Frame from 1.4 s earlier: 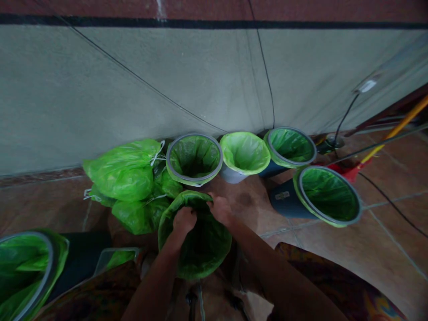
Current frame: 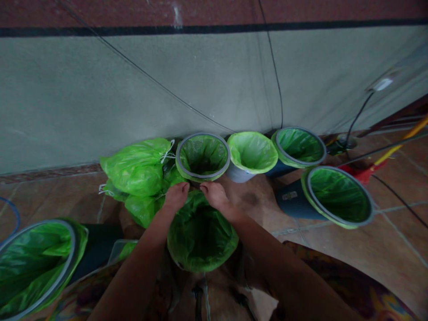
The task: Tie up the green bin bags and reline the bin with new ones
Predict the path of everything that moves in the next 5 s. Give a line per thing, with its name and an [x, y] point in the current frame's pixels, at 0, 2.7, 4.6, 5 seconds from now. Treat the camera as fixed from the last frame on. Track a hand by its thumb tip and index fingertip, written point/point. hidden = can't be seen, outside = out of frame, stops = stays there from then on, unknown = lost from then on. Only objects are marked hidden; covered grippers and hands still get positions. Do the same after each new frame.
left hand: [187, 186]/[189, 188] [184, 203]/[179, 188] [217, 273]/[219, 254] [189, 236]/[181, 222]

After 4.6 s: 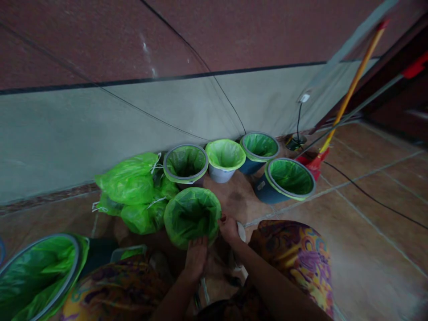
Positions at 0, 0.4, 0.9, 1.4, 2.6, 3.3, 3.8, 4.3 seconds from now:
grey bin rim ring: [186, 163] [186, 163] [186, 163] [183, 160] [196, 223] [194, 216] stops
left hand: [205, 251]/[207, 238] [179, 224]/[172, 216] [173, 212]/[168, 205] [168, 212]/[165, 207] [168, 235]/[170, 234] [168, 228]/[166, 228] stops
right hand: [220, 221]/[218, 217] [221, 205]/[221, 203] [209, 177]/[214, 177] [202, 163]/[206, 162] unknown

